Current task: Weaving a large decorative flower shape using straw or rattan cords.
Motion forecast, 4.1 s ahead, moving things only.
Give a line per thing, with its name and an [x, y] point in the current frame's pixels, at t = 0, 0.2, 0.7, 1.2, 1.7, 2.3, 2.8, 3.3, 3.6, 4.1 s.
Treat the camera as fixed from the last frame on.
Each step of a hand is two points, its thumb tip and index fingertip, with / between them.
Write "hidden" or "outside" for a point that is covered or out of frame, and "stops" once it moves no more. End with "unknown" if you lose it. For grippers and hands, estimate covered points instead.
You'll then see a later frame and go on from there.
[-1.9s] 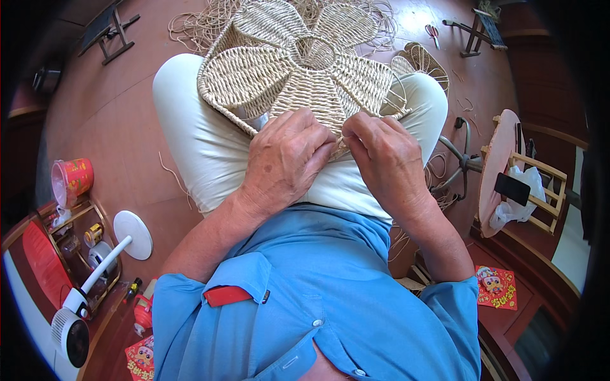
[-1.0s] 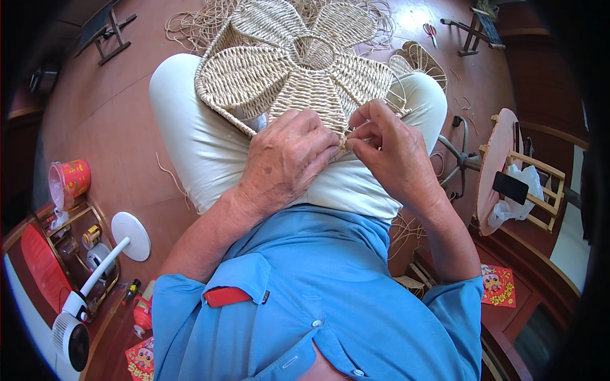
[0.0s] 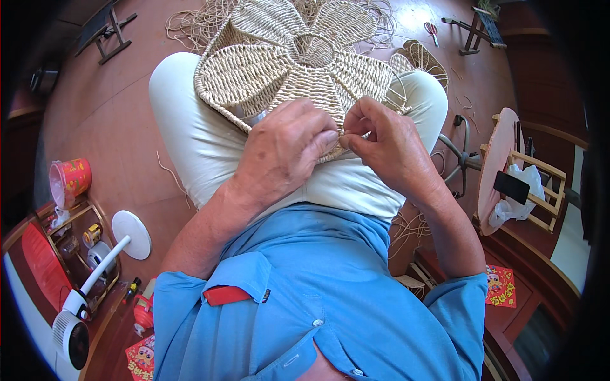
straw weaving cord: [340, 136] [333, 141] [332, 140] [329, 143] [305, 141] [298, 143] [298, 144] [297, 139] [288, 140] [282, 142]
left hand: [331, 139]/[327, 133] [318, 147]/[316, 141] [315, 153]/[320, 142] [316, 151]/[314, 147] [289, 162]/[289, 157] [284, 163]/[277, 161] [285, 144]/[283, 138] [286, 137]/[284, 133] [273, 143]/[271, 138] [279, 157]/[284, 138]
right hand: [350, 133]/[353, 123] [349, 139]/[350, 121] [342, 142]/[337, 94] [346, 148]/[341, 95] [331, 153]/[330, 143] [325, 154]/[324, 146] [322, 171]/[308, 156] [314, 173]/[305, 152] [315, 169]/[311, 157] [314, 168]/[312, 150]

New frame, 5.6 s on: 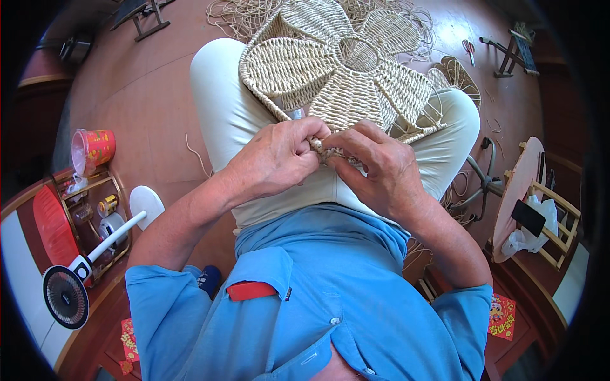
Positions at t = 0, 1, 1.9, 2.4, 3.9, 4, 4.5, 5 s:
straw weaving cord: [318, 145] [304, 166] [294, 158] [296, 162] [303, 170] stops
left hand: [308, 156]/[325, 147] [288, 172]/[291, 170] [258, 118]/[258, 138] [259, 127]/[257, 147] [263, 141]/[263, 164] [264, 141]/[263, 165] [268, 141]/[264, 168] [270, 143]/[266, 169]
right hand: [339, 161]/[332, 144] [335, 160]/[334, 152] [326, 174]/[339, 158] [327, 174]/[341, 156] [343, 181]/[356, 160] [352, 183]/[361, 164] [350, 178]/[349, 170] [340, 179]/[346, 168]

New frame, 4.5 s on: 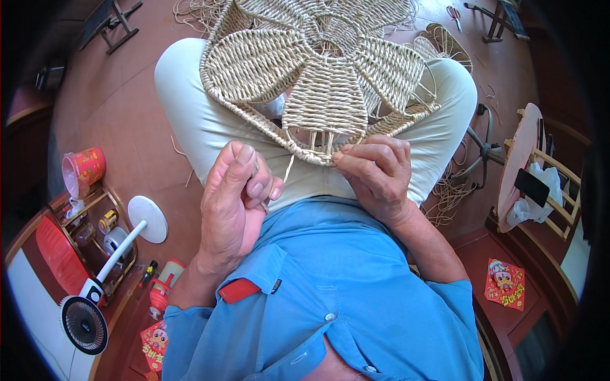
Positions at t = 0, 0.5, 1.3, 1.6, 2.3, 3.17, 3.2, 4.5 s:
straw weaving cord: [288, 170] [288, 171] [289, 172] [291, 171] [248, 115] [302, 57] [301, 55] [320, 135]
left hand: [244, 145]/[244, 174] [246, 146]/[246, 175] [250, 149]/[250, 176] [248, 149]/[252, 178] [170, 112]/[162, 128] [300, 136]/[294, 134] [299, 135]/[294, 135] [298, 158]/[304, 137]
right hand: [341, 166]/[339, 160] [331, 169]/[335, 158] [324, 171]/[323, 159] [309, 168]/[313, 154] [310, 131]/[320, 127] [320, 110]/[328, 112] [319, 109]/[327, 112] [335, 134]/[341, 125]

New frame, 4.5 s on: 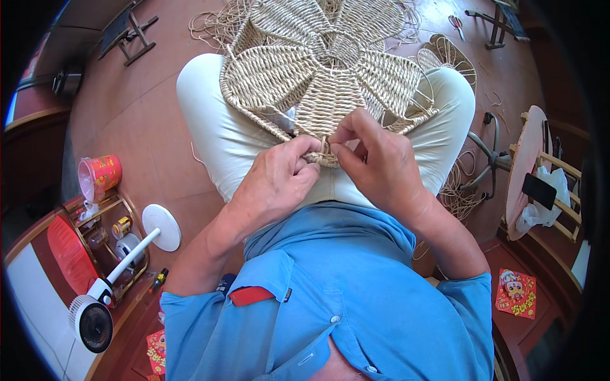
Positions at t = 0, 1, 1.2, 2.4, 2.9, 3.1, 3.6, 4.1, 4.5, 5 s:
woven flower-shaped basket: [330, 73] [331, 72] [331, 73] [330, 71] [329, 72] [328, 72] [329, 74] [329, 72] [329, 75] [341, 58]
straw weaving cord: [326, 146] [325, 144] [331, 144] [420, 122] [409, 121] [377, 131] [367, 133] [357, 135] [366, 139] [390, 116]
left hand: [307, 167]/[313, 148] [322, 178]/[327, 156] [322, 177]/[326, 156] [340, 151]/[339, 146] [349, 163]/[346, 150] [349, 165]/[347, 150] [347, 166]/[349, 151] [345, 167]/[346, 152] [345, 169]/[343, 156] [366, 151]/[359, 142]
right hand: [339, 144]/[345, 135] [334, 142]/[338, 131] [345, 148]/[354, 139] [492, 125]/[496, 122] [393, 161]/[397, 125] [373, 151]/[386, 94] [368, 150]/[381, 92] [364, 151]/[383, 93] [363, 163]/[383, 133] [371, 143]/[383, 122]

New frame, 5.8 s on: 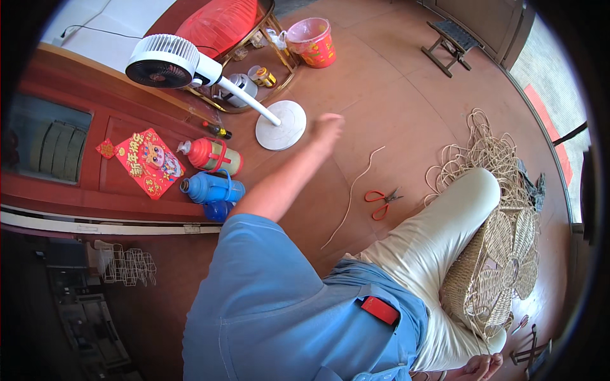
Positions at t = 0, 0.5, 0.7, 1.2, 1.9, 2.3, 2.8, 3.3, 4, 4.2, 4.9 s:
straw weaving cord: [478, 335] [489, 333] [492, 339] [484, 340] [481, 344] [479, 340] [476, 337] [481, 337] [480, 338] [481, 337] [474, 334]
white pedestal fan: [219, 81] [219, 81] [219, 81] [211, 84] [227, 83] [232, 84] [231, 85] [235, 85] [239, 83] stops
left hand: [341, 123]/[342, 121] [233, 97]/[224, 100] [226, 87]/[221, 89] [215, 79]/[213, 83] [235, 78]/[229, 86] [240, 80]/[232, 86] [240, 82]/[234, 84] [241, 86]/[235, 83] [253, 82]/[242, 81] [255, 86]/[242, 87] [255, 93]/[247, 91]
right hand: [495, 354]/[498, 349] [503, 342]/[502, 338] [502, 346]/[506, 340] [500, 349]/[503, 346] [497, 355]/[502, 348] [495, 357]/[497, 353] [488, 355]/[493, 349] [492, 354]/[496, 348] [491, 356]/[494, 351] [482, 358]/[492, 351] [488, 358]/[491, 351]

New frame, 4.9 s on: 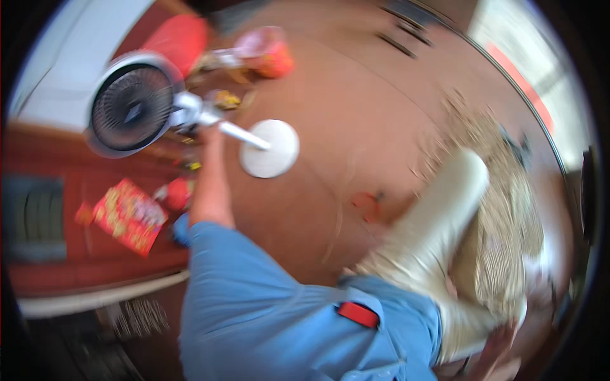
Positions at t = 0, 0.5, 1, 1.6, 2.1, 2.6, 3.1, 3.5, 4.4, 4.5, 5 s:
straw weaving cord: [491, 308] [484, 309] [479, 329] [413, 354] [470, 310] [485, 309] [492, 311] [483, 317] [482, 321] [482, 322] [488, 320]
left hand: [219, 120]/[211, 120] [460, 267]/[469, 266] [469, 299]/[477, 293] [466, 291]/[472, 291] [481, 282]/[483, 279] [477, 283]/[477, 277] [469, 290]/[472, 286] [457, 288]/[464, 288] stops
right hand: [511, 324]/[512, 317] [495, 333]/[500, 332] [481, 370]/[483, 366] outside [463, 337]/[473, 334] [477, 327]/[482, 322] [470, 315]/[488, 307] [466, 297]/[488, 279] [467, 297]/[500, 284] stops

